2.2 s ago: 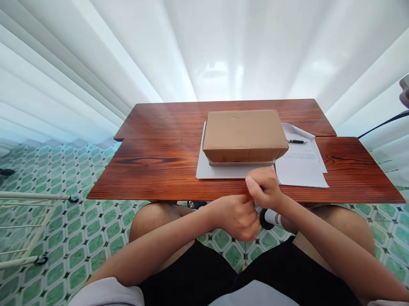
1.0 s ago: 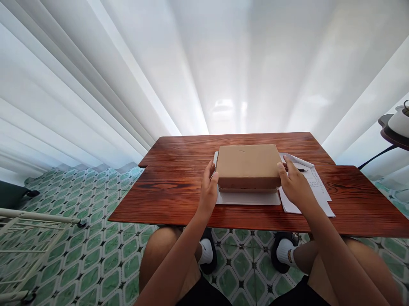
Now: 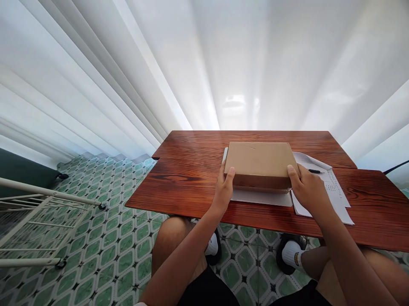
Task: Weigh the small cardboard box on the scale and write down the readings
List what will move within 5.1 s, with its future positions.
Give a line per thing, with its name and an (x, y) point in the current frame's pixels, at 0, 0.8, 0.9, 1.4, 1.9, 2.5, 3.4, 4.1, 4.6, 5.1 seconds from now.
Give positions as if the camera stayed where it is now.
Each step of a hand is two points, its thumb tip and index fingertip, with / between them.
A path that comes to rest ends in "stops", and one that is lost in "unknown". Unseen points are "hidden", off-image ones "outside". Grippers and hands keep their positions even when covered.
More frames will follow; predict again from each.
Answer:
small brown cardboard box: (261, 164) (241, 158) (233, 157) (199, 153) (187, 157) (186, 161) (186, 164) (188, 163) (184, 164) (184, 164)
left hand: (231, 167)/(230, 158) (213, 164)/(211, 153) (204, 163)/(203, 152) (172, 162)/(171, 152) (160, 164)/(155, 154) (160, 167)/(155, 158) (162, 173)/(155, 166) (156, 174)/(144, 157) (167, 172)/(172, 160) (204, 176)/(213, 176)
right hand: (289, 168)/(288, 176) (267, 160)/(272, 169) (257, 158)/(263, 166) (218, 153)/(228, 154) (205, 154)/(214, 156) (202, 158)/(211, 161) (199, 162)/(209, 162) (200, 162)/(210, 160) (212, 156)/(218, 150) (235, 176)/(239, 180)

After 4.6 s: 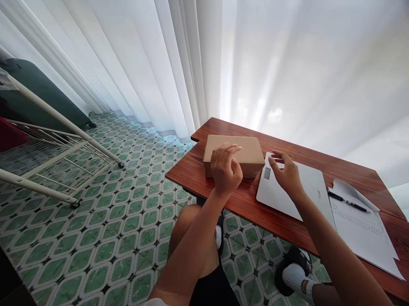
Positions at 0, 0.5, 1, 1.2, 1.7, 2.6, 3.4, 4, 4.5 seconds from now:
black pen: (347, 201) (347, 201) (347, 201) (347, 201) (347, 201) (347, 201) (347, 200) (397, 223) (380, 219)
left hand: (232, 159)/(242, 149) (260, 174)/(268, 178) (274, 192)/(282, 195) (283, 202)/(292, 207) (299, 220)/(309, 226) (381, 272)/(396, 269) (366, 269)/(370, 265) (379, 276)/(384, 280) (374, 285)/(370, 280)
right hand: (269, 157)/(271, 153) (285, 184)/(285, 189) (308, 201)/(305, 205) (322, 204)/(319, 208) (362, 205)/(357, 205) (365, 210)/(361, 205) (350, 205)/(350, 205) (358, 202)/(359, 205) (339, 206)/(348, 216)

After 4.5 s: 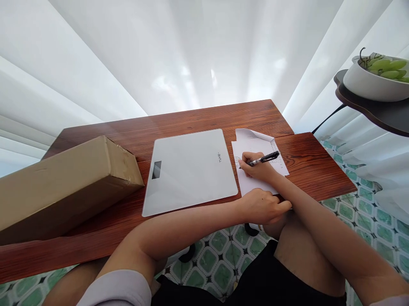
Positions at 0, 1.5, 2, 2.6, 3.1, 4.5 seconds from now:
black pen: (261, 160) (258, 160) (257, 161) (252, 155) (255, 143) (257, 148)
left hand: (280, 212)/(278, 208) (280, 210)/(278, 208) (280, 210)/(277, 208) (281, 212)/(281, 207) (281, 210)/(280, 206) (223, 206)/(214, 211)
right hand: (239, 162)/(247, 167) (239, 162)/(247, 168) (240, 163)/(248, 168) (257, 147)/(256, 142) (268, 148)/(266, 142) (234, 154)/(240, 161)

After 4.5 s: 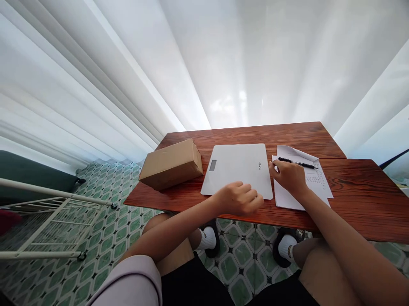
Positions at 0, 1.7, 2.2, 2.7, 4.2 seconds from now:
small brown cardboard box: (172, 164) (176, 163) (180, 162) (173, 158) (230, 149)
left hand: (259, 199)/(251, 201) (147, 167)/(145, 160) unknown
right hand: (272, 164)/(277, 172) (189, 154)/(198, 149) (192, 154)/(195, 155) (191, 154)/(194, 152) (263, 164)/(264, 146)

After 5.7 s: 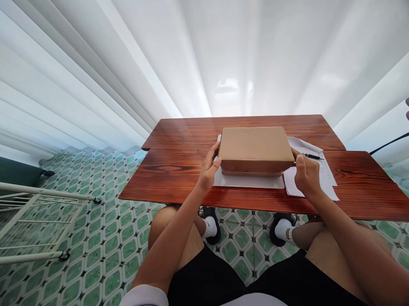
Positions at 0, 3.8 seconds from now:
right hand: (296, 155)/(285, 148) (210, 241)/(230, 229)

